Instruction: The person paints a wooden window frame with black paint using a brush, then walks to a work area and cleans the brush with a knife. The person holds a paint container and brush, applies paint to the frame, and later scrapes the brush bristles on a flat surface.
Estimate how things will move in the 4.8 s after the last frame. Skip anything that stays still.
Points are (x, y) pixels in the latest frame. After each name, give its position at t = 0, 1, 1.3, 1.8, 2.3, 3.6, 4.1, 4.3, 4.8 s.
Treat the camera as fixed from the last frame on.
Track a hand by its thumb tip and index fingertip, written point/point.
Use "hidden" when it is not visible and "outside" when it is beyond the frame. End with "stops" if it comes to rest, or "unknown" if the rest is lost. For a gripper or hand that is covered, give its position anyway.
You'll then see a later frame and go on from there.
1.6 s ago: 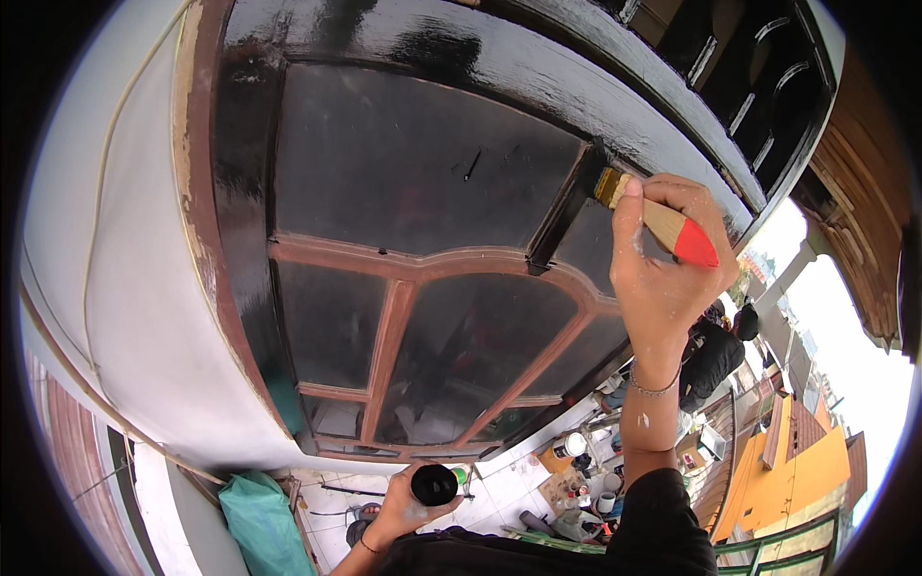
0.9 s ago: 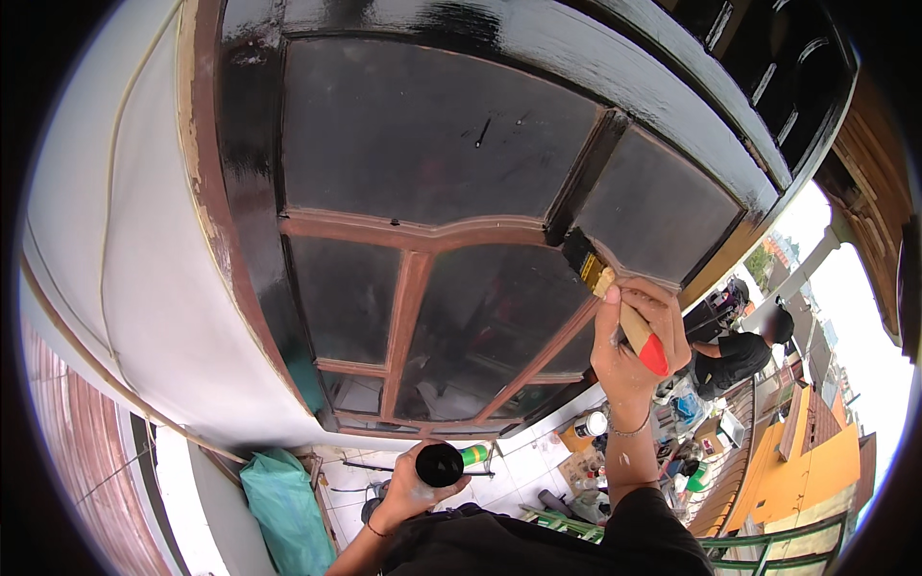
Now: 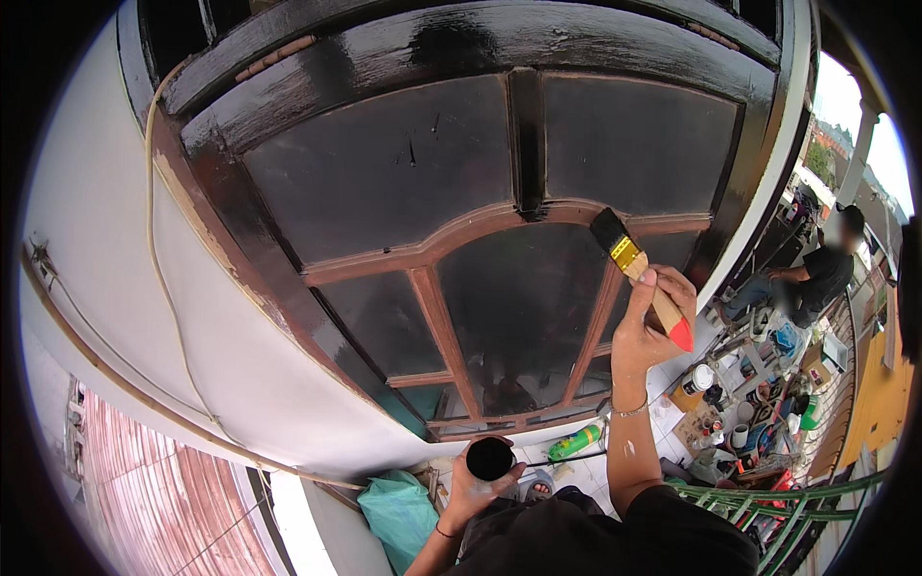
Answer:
wooden paintbrush with red tip: (643, 276) (558, 421) (543, 419) (534, 416) (559, 402) (533, 418) (563, 396) (567, 404) (572, 411)
small cup of black paint: (490, 461) (520, 427) (512, 427) (511, 425) (508, 417) (509, 424) (511, 415) (511, 414) (504, 411)
left hand: (525, 468)/(509, 450) (531, 428)/(506, 410) (524, 423)/(497, 410) (522, 422)/(489, 406) stops
right hand: (643, 273)/(654, 279) (548, 426)/(557, 412) (534, 422)/(542, 414) (526, 421)/(534, 411) (562, 400)/(571, 390) (524, 420)/(532, 413) (569, 393)/(579, 380) (574, 405)/(587, 389) (572, 417)/(577, 406)

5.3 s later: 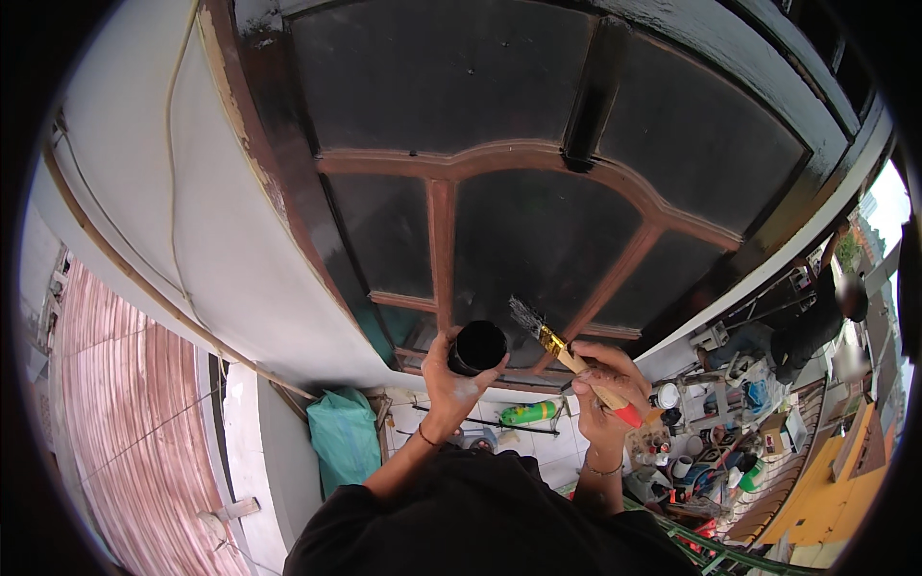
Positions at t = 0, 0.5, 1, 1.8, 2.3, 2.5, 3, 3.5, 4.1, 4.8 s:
wooden paintbrush with red tip: (572, 361) (609, 276) (570, 239) (602, 242) (566, 236) (545, 227) (605, 237) (600, 240) (497, 238) (570, 186)
small cup of black paint: (478, 347) (451, 359) (437, 373) (444, 375) (435, 373) (435, 371) (437, 369) (440, 369) (440, 368) (453, 375)
left hand: (502, 358)/(472, 333) (476, 366)/(443, 349) (463, 380)/(434, 359) (470, 382)/(442, 362) (464, 379)/(435, 360) (464, 379)/(435, 361) (466, 376)/(438, 359) (466, 378)/(438, 355) (467, 378)/(440, 355) (474, 381)/(450, 359)
right hand: (567, 377)/(581, 374) (610, 298)/(637, 298) (568, 251)/(594, 253) (593, 239)/(603, 247) (558, 237)/(567, 240) (533, 228)/(538, 227) (601, 242)/(621, 250) (591, 245)/(607, 253) (482, 260)/(484, 255) (566, 187)/(586, 182)

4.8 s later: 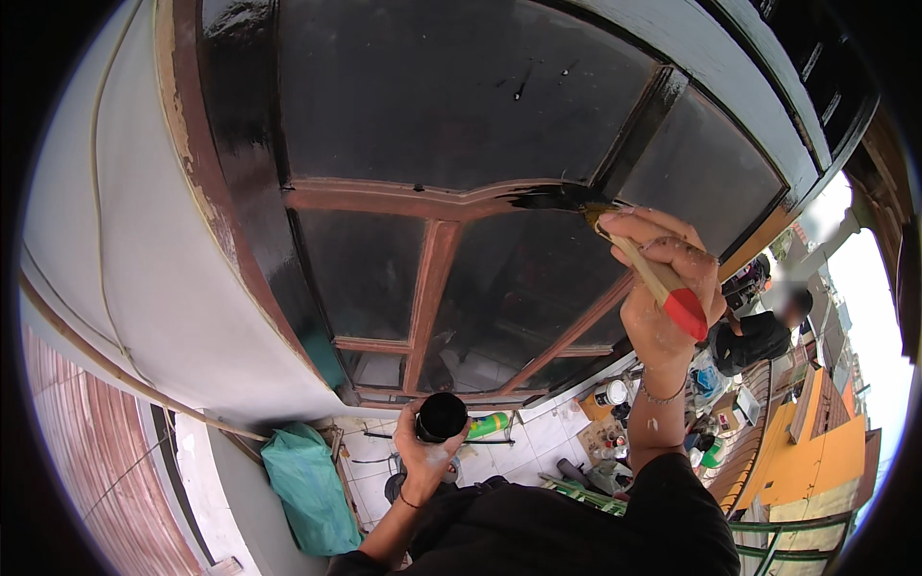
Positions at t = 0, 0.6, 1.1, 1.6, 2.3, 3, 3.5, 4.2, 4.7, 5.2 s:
wooden paintbrush with red tip: (627, 245) (639, 216) (585, 187) (632, 159) (637, 155) (637, 151) (661, 160) (470, 170) (548, 147) (561, 135)
right hand: (618, 244)/(648, 245) (636, 203)/(661, 204) (579, 182)/(605, 166) (629, 158)/(645, 131) (633, 151)/(647, 120) (628, 150)/(650, 125) (658, 161)/(673, 132) (476, 172)/(475, 154) (541, 148)/(543, 116) (554, 139)/(561, 106)

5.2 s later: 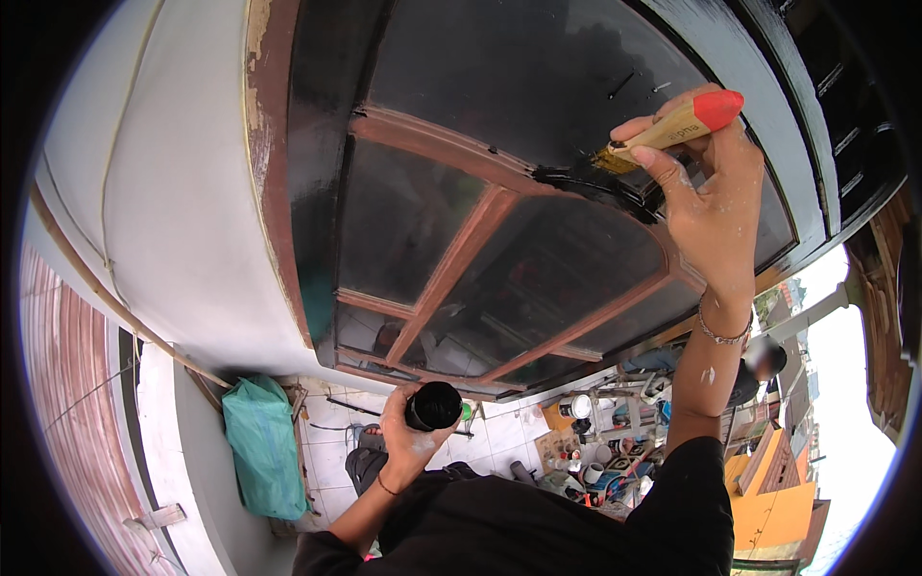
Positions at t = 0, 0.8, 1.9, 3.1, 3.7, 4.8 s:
wooden paintbrush with red tip: (648, 141) (698, 167) (657, 295) (492, 261) (572, 257) (592, 255)
small cup of black paint: (434, 408) (433, 403) (428, 403) (399, 406) stops
left hand: (454, 414)/(424, 391) (453, 410)/(424, 386) (454, 410)/(423, 386) (427, 408)/(399, 387) stops
right hand: (640, 142)/(656, 117) (690, 167)/(710, 148) (644, 297)/(669, 314) (473, 285)/(479, 270) (573, 263)/(582, 262) (583, 260)/(599, 255)

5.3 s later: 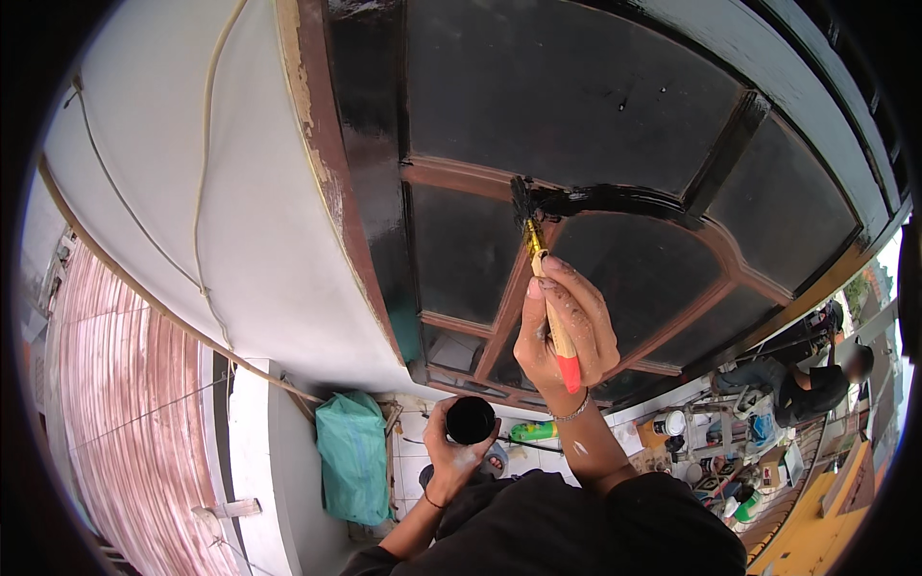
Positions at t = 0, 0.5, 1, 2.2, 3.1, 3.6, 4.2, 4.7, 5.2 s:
wooden paintbrush with red tip: (543, 274) (556, 258) (587, 173) (510, 163) (503, 154) (540, 162) (591, 288) (663, 416) (654, 409)
small cup of black paint: (470, 420) (462, 424) (476, 421) (502, 422) (504, 425) (500, 425) (497, 423) (518, 413) (566, 450)
left hand: (495, 425)/(465, 405) (489, 424)/(457, 405) (499, 423)/(468, 404) (522, 425)/(494, 402) (522, 428)/(495, 407) (521, 429)/(493, 406) (517, 433)/(494, 406) (536, 428)/(525, 395) (578, 468)/(594, 423)
right hand: (538, 278)/(546, 274) (561, 267)/(572, 264) (581, 180)/(629, 140) (508, 163)/(520, 149) (500, 157)/(513, 139) (524, 162)/(540, 147) (596, 314)/(628, 291) (674, 428)/(688, 408) (655, 421)/(669, 414)

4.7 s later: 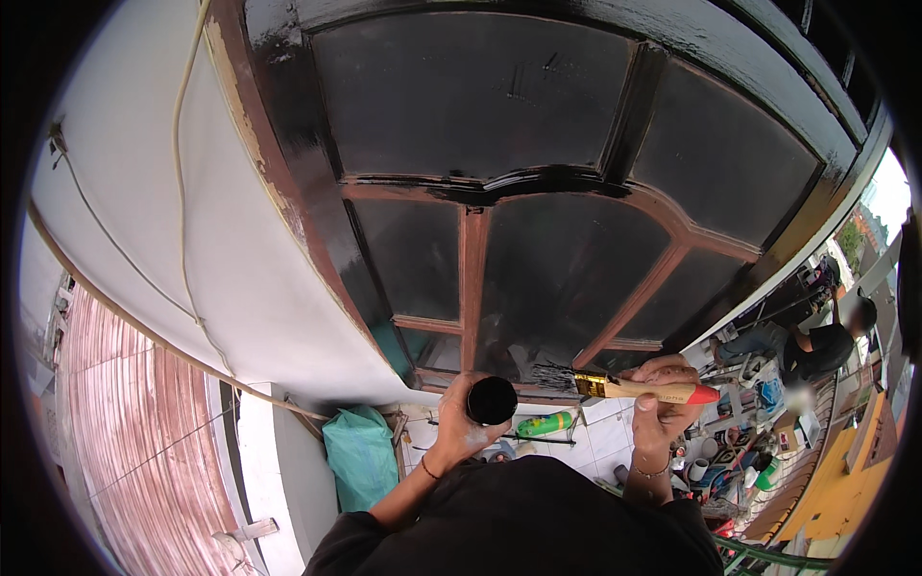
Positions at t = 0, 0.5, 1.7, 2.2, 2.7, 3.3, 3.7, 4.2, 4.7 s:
wooden paintbrush with red tip: (619, 387) (618, 383) (430, 385) (431, 380) (427, 382) (415, 392) (429, 389) (430, 387) (443, 383)
small cup of black paint: (490, 402) (537, 433) (438, 432) (439, 428) (434, 428) (422, 439) (435, 437) (436, 434) (446, 429)
left hand: (510, 415)/(494, 383) (553, 450)/(561, 403) (471, 440)/(452, 395) (468, 437)/(450, 391) (466, 438)/(448, 393) (456, 445)/(438, 400) (466, 444)/(449, 399) (469, 441)/(451, 398) (476, 441)/(461, 395)
right hand: (631, 399)/(647, 378) (620, 395)/(635, 387) (494, 158)/(512, 139) (484, 161)/(500, 145) (477, 165)/(483, 146) (448, 132)/(417, 128) (487, 145)/(441, 148) (486, 170)/(470, 162) (693, 143)/(698, 105)

